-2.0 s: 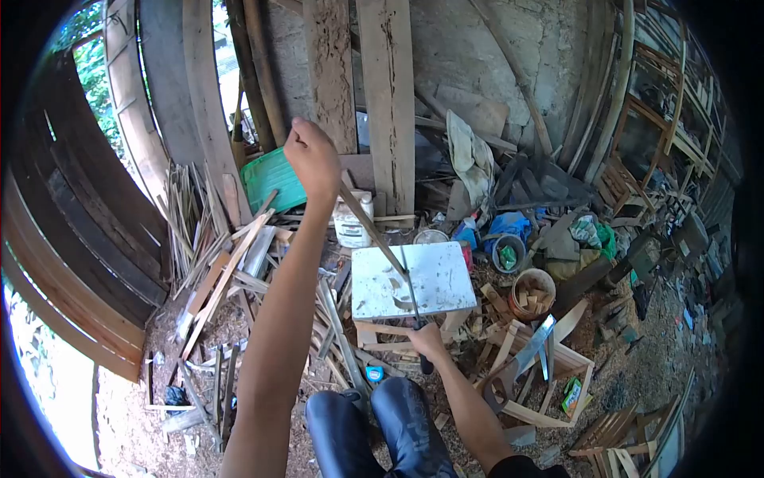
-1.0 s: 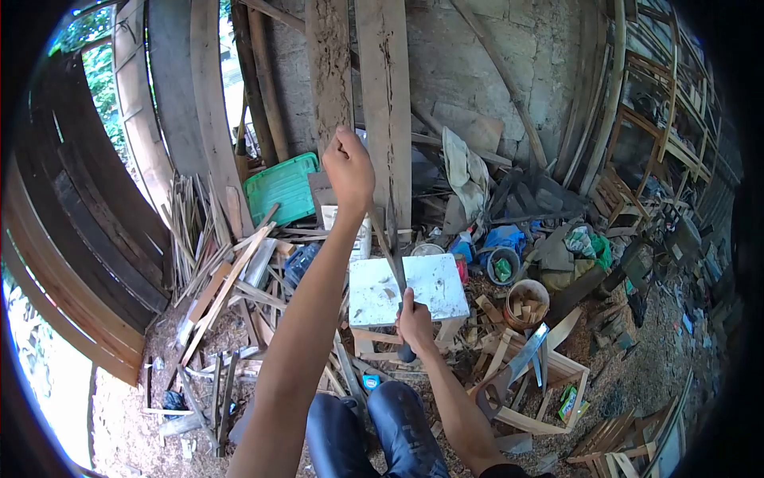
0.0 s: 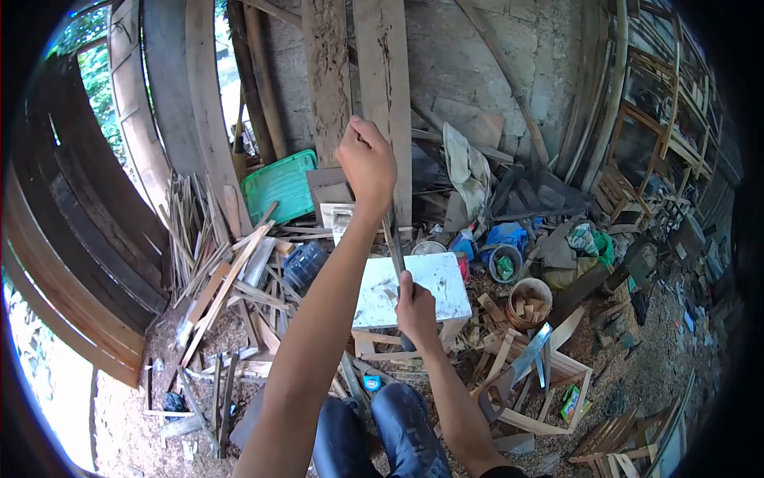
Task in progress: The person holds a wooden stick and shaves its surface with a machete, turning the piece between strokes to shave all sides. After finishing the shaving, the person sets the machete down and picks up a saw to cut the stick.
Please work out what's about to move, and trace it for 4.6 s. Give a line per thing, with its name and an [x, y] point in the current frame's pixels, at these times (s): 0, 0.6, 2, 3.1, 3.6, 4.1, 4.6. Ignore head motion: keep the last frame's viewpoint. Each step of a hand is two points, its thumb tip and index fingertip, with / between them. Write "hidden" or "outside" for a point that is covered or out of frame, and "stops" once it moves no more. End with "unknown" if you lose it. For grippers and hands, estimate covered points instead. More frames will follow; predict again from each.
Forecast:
wooden stick: [387, 225] [372, 236] [376, 229] [374, 223] [368, 225] [372, 219] [375, 218]
machete with black handle: [400, 266] [396, 276] [408, 301] [410, 304] [404, 295] [413, 307] [409, 297]
left hand: [359, 115]/[372, 140] [333, 128]/[349, 149] [331, 119]/[346, 138] [338, 105]/[351, 123] [323, 116]/[338, 136] [334, 111]/[349, 134] [345, 112]/[362, 141]
right hand: [405, 274]/[399, 305] [401, 285]/[398, 321] [412, 307]/[406, 334] [416, 307]/[409, 333] [409, 310]/[412, 333] [416, 308]/[415, 334] [409, 304]/[408, 331]

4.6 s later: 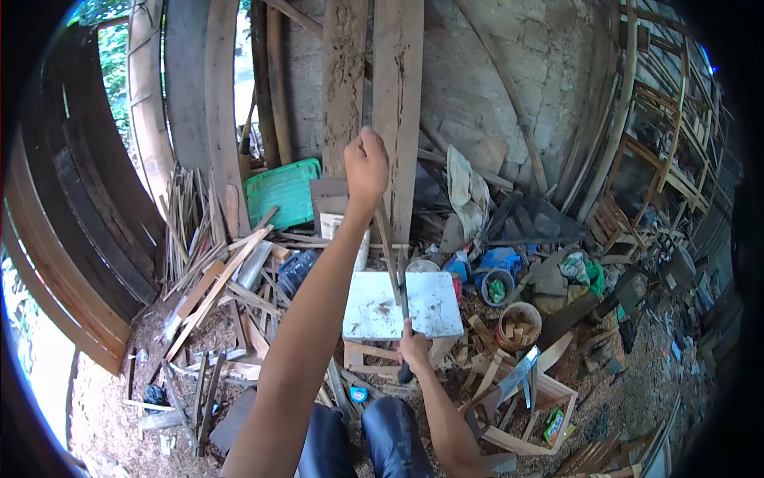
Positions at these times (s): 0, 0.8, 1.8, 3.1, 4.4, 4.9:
wooden stick: [384, 231] [380, 239] [373, 238] [373, 239] [376, 332] [363, 244]
machete with black handle: [405, 311] [406, 316] [403, 313] [411, 330] [515, 217] [442, 276]
left hand: [367, 126]/[380, 156] [351, 130]/[364, 154] [337, 131]/[351, 154] [337, 135]/[348, 158] [425, 304]/[423, 287] [362, 211]/[355, 207]
right hand: [405, 318]/[401, 344] [409, 325]/[403, 350] [404, 322]/[399, 348] [411, 337]/[409, 358] [457, 254]/[472, 257] [422, 317]/[433, 334]

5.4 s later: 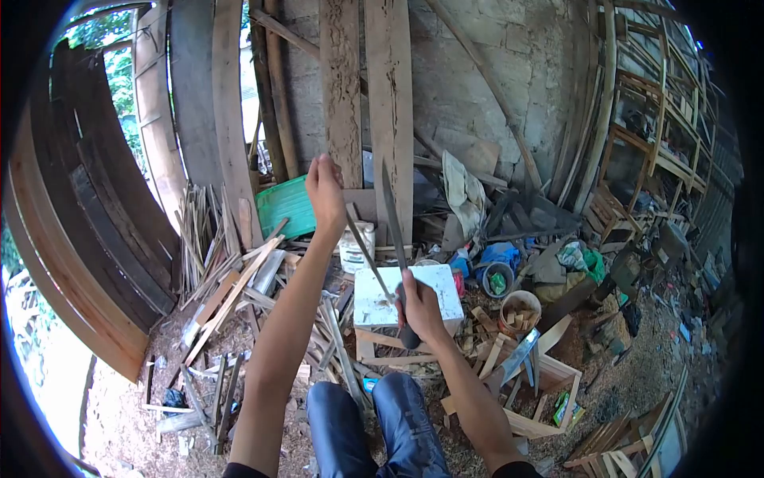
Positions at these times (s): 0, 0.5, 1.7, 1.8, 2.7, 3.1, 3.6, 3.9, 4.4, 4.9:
wooden stick: [359, 240] [374, 238] [376, 234] [372, 230] [369, 224] [370, 224] [366, 227] [364, 229] [369, 231] [373, 223]
machete with black handle: [401, 255] [388, 274] [396, 302] [396, 299] [396, 293] [396, 306] [402, 312] [399, 318] [398, 320] [408, 318]
left hand: [323, 152]/[336, 170] [349, 153]/[360, 174] [357, 145]/[364, 166] [348, 143]/[355, 164] [347, 140]/[355, 158] [348, 138]/[357, 157] [338, 143]/[348, 162] [337, 145]/[348, 161] [348, 140]/[358, 157] [361, 146]/[362, 154]
right hand: [407, 272]/[399, 297] [396, 285]/[393, 313] [398, 306]/[394, 329] [399, 301]/[396, 324] [401, 303]/[399, 328] [401, 312]/[402, 332] [407, 312]/[408, 336] [400, 324]/[399, 346] [402, 329]/[404, 345] [400, 334]/[409, 346]

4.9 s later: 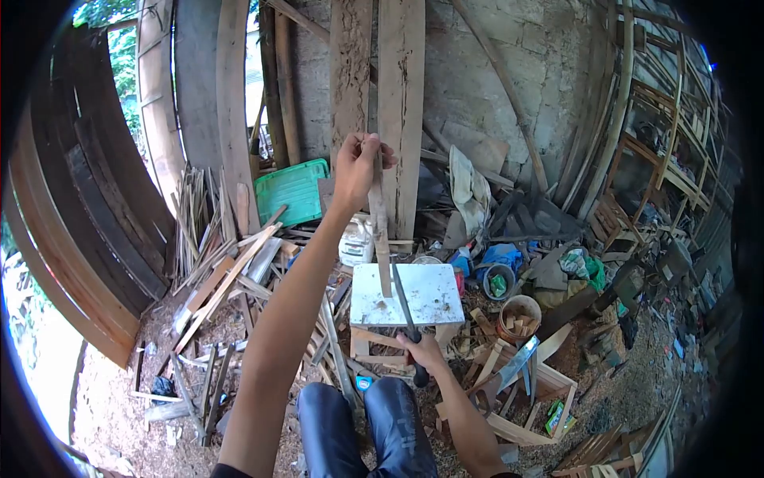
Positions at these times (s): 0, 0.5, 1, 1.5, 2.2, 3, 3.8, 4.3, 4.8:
wooden stick: [380, 220] [366, 233] [364, 228] [368, 230] [381, 226] [353, 222] [346, 220] [367, 224] [370, 220]
machete with black handle: [408, 320] [408, 249] [400, 254] [387, 268] [417, 247] [376, 257] [370, 275] [401, 297] [403, 313]
left hand: [372, 134]/[372, 143] [342, 138]/[356, 159] [341, 136]/[355, 162] [354, 134]/[366, 158] [397, 135]/[403, 162] [339, 127]/[347, 147] [332, 131]/[341, 150] [343, 131]/[353, 150] [346, 131]/[353, 148]
right hand: [399, 337]/[408, 350] [399, 272]/[389, 296] [396, 271]/[384, 297] [391, 276]/[384, 305] [425, 258]/[407, 287] [386, 261]/[380, 291] [373, 282]/[374, 311] [404, 302]/[403, 328] [403, 316]/[399, 339]

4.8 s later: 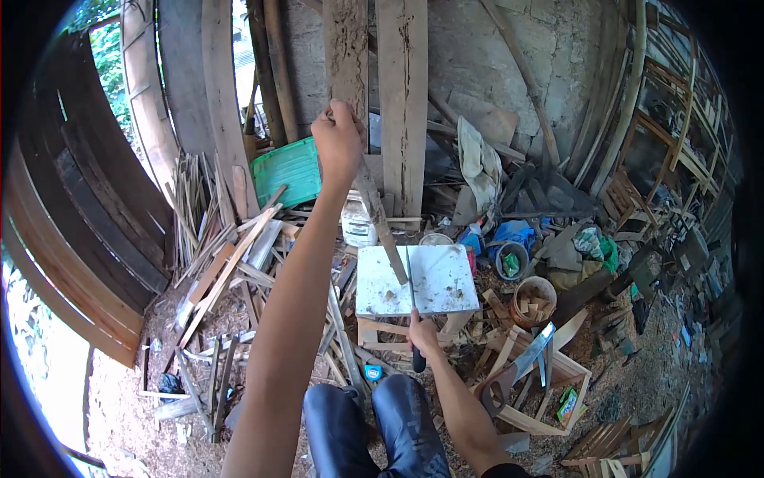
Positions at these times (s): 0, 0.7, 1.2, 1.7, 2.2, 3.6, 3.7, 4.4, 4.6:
wooden stick: [374, 206] [368, 213] [378, 206] [383, 216] [389, 213] [385, 220] [387, 221] [401, 217] [397, 218]
machete with black handle: [413, 302] [404, 279] [418, 304] [420, 246] [434, 229] [424, 307] [432, 291] [446, 266] [427, 278]
left hand: [340, 99]/[350, 119] [319, 105]/[337, 125] [345, 97]/[365, 116] [349, 114]/[358, 129] [345, 141]/[351, 157] [357, 102]/[359, 126] [356, 106]/[358, 129] [381, 107]/[380, 126] [377, 103]/[374, 121]
right hand: [413, 306]/[409, 331] [406, 282]/[403, 311] [423, 309]/[419, 336] [429, 269]/[417, 303] [436, 247]/[424, 283] [431, 309]/[427, 334] [438, 297]/[430, 324] [451, 280]/[430, 305] [438, 285]/[430, 318]

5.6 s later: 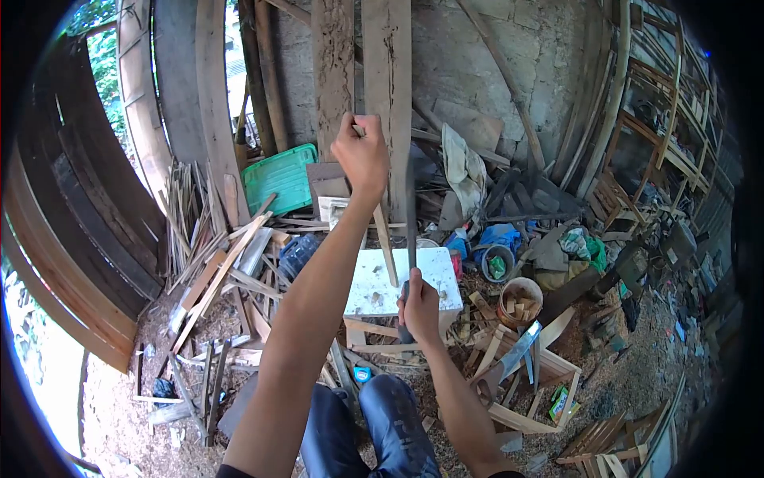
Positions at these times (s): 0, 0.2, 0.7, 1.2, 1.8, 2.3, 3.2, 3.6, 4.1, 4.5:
wooden stick: [380, 217] [383, 219] [380, 213] [378, 210] [376, 211] [367, 206] [354, 209] [348, 206] stops
machete with black handle: [412, 252] [402, 270] [400, 284] [404, 300] [401, 292] [393, 258] [402, 300] [396, 300] [388, 296] [378, 271]
left hand: [362, 115]/[361, 133] [372, 116]/[370, 132] [366, 114]/[367, 128] [365, 108]/[366, 127] [367, 106]/[371, 124] [350, 106]/[353, 124] [325, 110]/[332, 130] [336, 112]/[336, 138] [338, 117]/[338, 137] [328, 118]/[333, 136]
right hand: [410, 271]/[401, 300] [409, 279]/[403, 307] [406, 290]/[403, 319] [408, 305]/[405, 329] [402, 290]/[397, 314] [397, 265]/[392, 295] [406, 303]/[403, 327] [401, 304]/[402, 327] [389, 292]/[388, 319] [387, 272]/[383, 301]

